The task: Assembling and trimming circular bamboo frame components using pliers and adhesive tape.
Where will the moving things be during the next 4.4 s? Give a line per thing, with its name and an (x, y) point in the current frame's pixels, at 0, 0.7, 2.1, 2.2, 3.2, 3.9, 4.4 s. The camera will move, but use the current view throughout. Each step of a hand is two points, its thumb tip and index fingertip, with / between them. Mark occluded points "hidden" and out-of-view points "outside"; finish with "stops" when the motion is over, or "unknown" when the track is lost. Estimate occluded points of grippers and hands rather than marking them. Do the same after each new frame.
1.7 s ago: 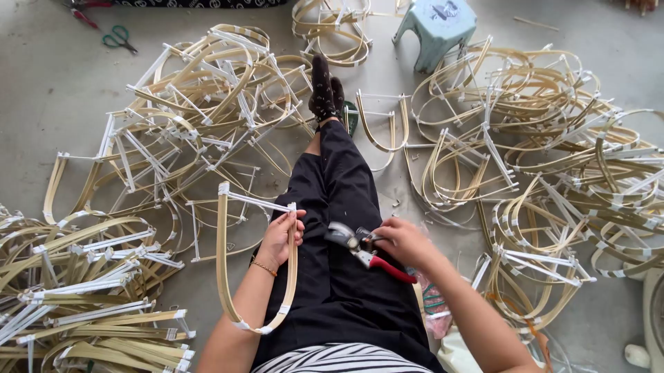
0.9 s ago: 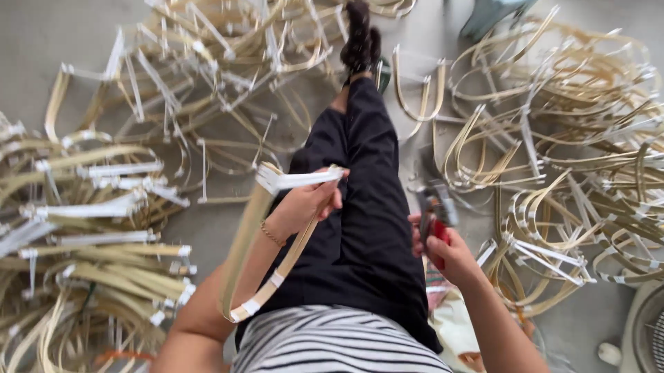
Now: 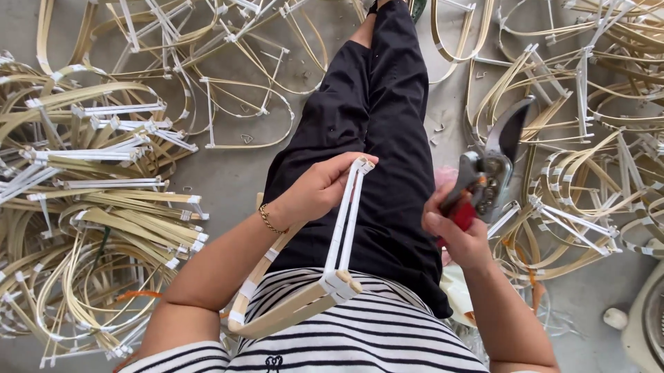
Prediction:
U-shaped bamboo frame with white crossbar: (296, 254) (298, 259) (298, 257) (297, 253) (330, 195) (321, 228) (298, 185)
red-handled pruning shears: (479, 181) (398, 208) (394, 205) (392, 200) (421, 127) (453, 177) (464, 208)
left hand: (358, 176)/(378, 164) (350, 181)/(361, 165) (349, 187)/(358, 180) (346, 184)/(355, 179) (326, 166)/(340, 110) (366, 159)/(362, 169) (340, 147)/(344, 157)
right hand: (421, 225)/(425, 216) (402, 244)/(406, 184) (415, 236)/(405, 176) (413, 228)/(403, 176) (393, 172)/(399, 136) (433, 202)/(441, 157) (455, 220)/(461, 207)

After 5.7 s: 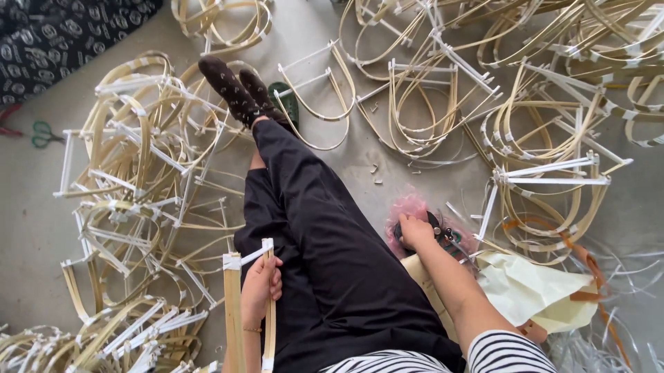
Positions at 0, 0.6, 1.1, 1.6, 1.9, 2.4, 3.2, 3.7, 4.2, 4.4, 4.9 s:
U-shaped bamboo frame with white crossbar: (250, 311) (241, 319) (243, 344) (263, 315) (266, 303) (262, 314) (346, 251) (319, 244) (303, 243) (316, 260) (320, 229)
dark gray cloth: (407, 230) (413, 232) (338, 282) (312, 330) (309, 310) (301, 312) (295, 258) (308, 216) (305, 222) (320, 199) (321, 241)
left hand: (270, 257)/(279, 265) (258, 256)/(267, 263) (266, 267)/(280, 270) (272, 258)/(281, 260) (272, 255)/(281, 258) (267, 259)/(278, 263) (286, 309)/(291, 272) (292, 323)/(297, 286) (286, 317)/(296, 291) (289, 328)/(296, 298) (283, 296)/(288, 270)
right hand: (403, 238)/(404, 221) (409, 240)/(412, 229) (361, 271)/(349, 252) (300, 328)/(287, 313) (300, 297)/(293, 294) (289, 310)/(283, 299) (284, 253)/(287, 250) (283, 219)/(304, 185) (294, 208)/(310, 197) (298, 211)/(316, 182) (316, 257)/(311, 232)

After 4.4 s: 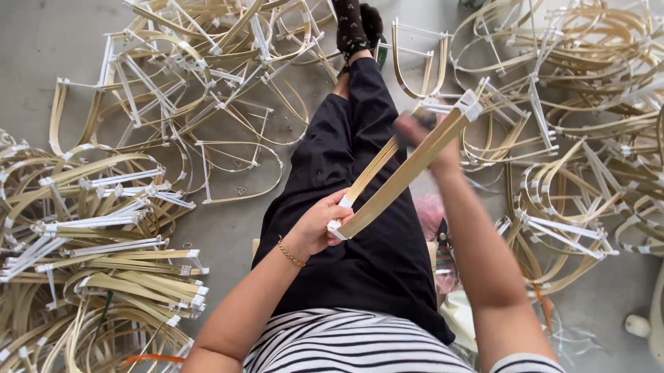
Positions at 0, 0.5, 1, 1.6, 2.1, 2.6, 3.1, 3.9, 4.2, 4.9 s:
U-shaped bamboo frame with white crossbar: (405, 164) (414, 143) (425, 133) (428, 158) (410, 162) (386, 146) (379, 171) (381, 164) (411, 195) (392, 192)
dark gray cloth: (417, 124) (397, 158) (410, 192) (366, 193) (420, 131) (393, 133) (393, 143) (392, 159) (392, 161) (384, 155)
left hand: (350, 211)/(364, 192) (351, 186)/(359, 170) (336, 188)/(353, 169) (354, 212)/(367, 191) (357, 217)/(373, 198) (357, 211)/(364, 197) (353, 208)/(361, 199) (350, 206)/(362, 202) (349, 209)/(360, 182) (349, 201)/(359, 181)
right hand: (401, 122)/(414, 111) (391, 169)/(388, 151) (404, 176)/(392, 179) (356, 187)/(371, 155) (389, 139)/(412, 121) (379, 128)/(400, 107) (352, 183)/(366, 154) (373, 157)/(373, 150) (376, 160)/(380, 136) (368, 144)/(373, 135)

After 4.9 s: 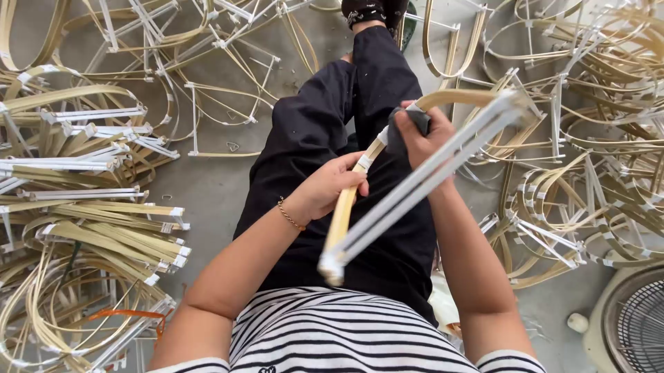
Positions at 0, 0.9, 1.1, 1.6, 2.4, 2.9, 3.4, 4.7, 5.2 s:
U-shaped bamboo frame with white crossbar: (410, 171) (400, 109) (405, 95) (401, 139) outside outside outside hidden hidden
dark gray cloth: (409, 130) (373, 193) (421, 183) (469, 220) (415, 227) (415, 227) hidden hidden hidden
U-shaped bamboo frame with white crossbar: (453, 37) (453, 37) (453, 37) (453, 37) (453, 37) (453, 37) (454, 70) (442, 178) (453, 223)
left hand: (367, 175)/(379, 154) (357, 134)/(348, 118) (325, 146)/(313, 120) (344, 136)/(349, 119) (334, 143)/(330, 115) (338, 141)/(333, 116) (336, 143)/(331, 121) (340, 134)/(354, 148) (330, 166)/(335, 194)
right hand: (399, 115)/(404, 106) (369, 189)/(397, 151) (437, 159)/(431, 162) (486, 210)/(467, 194) (449, 178)/(458, 175) (424, 104)/(437, 92) (416, 123)/(416, 119) (392, 220)/(398, 200) (494, 179)/(455, 179)

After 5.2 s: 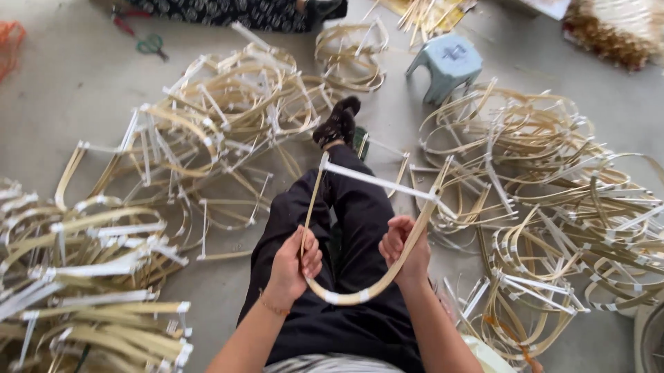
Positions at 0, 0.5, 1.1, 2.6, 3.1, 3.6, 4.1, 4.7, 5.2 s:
dark gray cloth: (411, 293) (411, 293) (411, 293) (411, 293) (411, 293) (411, 293) (411, 293) (438, 276) (465, 259)
U-shaped bamboo frame with white crossbar: (371, 230) (348, 219) (328, 224) (339, 197) (335, 201) (402, 188) (324, 176) (337, 189) (339, 200)
left hand: (298, 227)/(305, 247) (291, 217)/(305, 222) (284, 200)/(274, 184) (280, 205)/(280, 185) (284, 208)/(293, 202) (345, 241)/(350, 225) (322, 231)/(329, 234) (321, 228)/(329, 229) (324, 238)/(332, 242)
right hand: (423, 218)/(395, 223) (402, 217)/(387, 210) (376, 252)/(367, 235) (386, 235)/(389, 211) (366, 246)/(367, 216) (410, 221)/(409, 193) (425, 282)/(427, 278) (396, 278)/(406, 271) (476, 261)/(469, 247)

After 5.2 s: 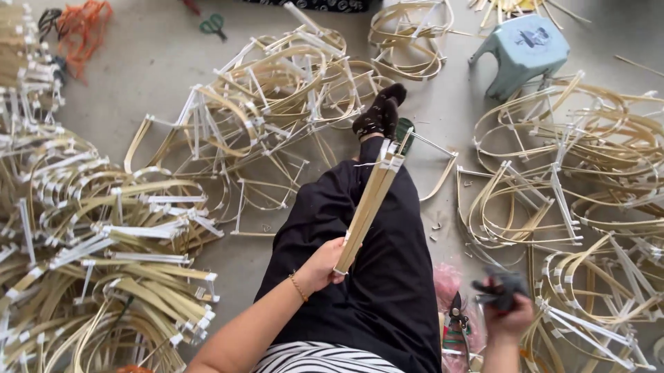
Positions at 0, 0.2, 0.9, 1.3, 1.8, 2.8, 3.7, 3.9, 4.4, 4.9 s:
dark gray cloth: (502, 290) (508, 250) (418, 242) (405, 178) (379, 192) (424, 195) (450, 324) (434, 329) hidden hidden
U-shaped bamboo frame with white crossbar: (370, 207) (373, 206) (380, 196) (414, 214) (380, 208) (410, 234) (260, 102) (274, 100) stops
U-shaped bamboo frame with white crossbar: (427, 166) (427, 166) (427, 166) (427, 166) (427, 166) (427, 166) (427, 166) (427, 166) (427, 166) (441, 172)
left hand: (351, 243)/(359, 249) (349, 246)/(355, 252) (345, 241)/(353, 228) (352, 250)/(363, 231) (346, 252)/(358, 241) (345, 258)/(358, 237) (283, 154)/(260, 141) (335, 220)/(326, 191) (340, 230)/(337, 209) (345, 219)/(342, 208)
right hand: (515, 295)/(509, 279) (525, 257)/(514, 253) (425, 234)/(418, 224) (384, 178)/(414, 160) (371, 188)/(382, 188) (409, 188)/(416, 186) (441, 327)/(451, 328) (440, 320)/(448, 323) (405, 236)/(413, 217) (429, 225)/(431, 221)

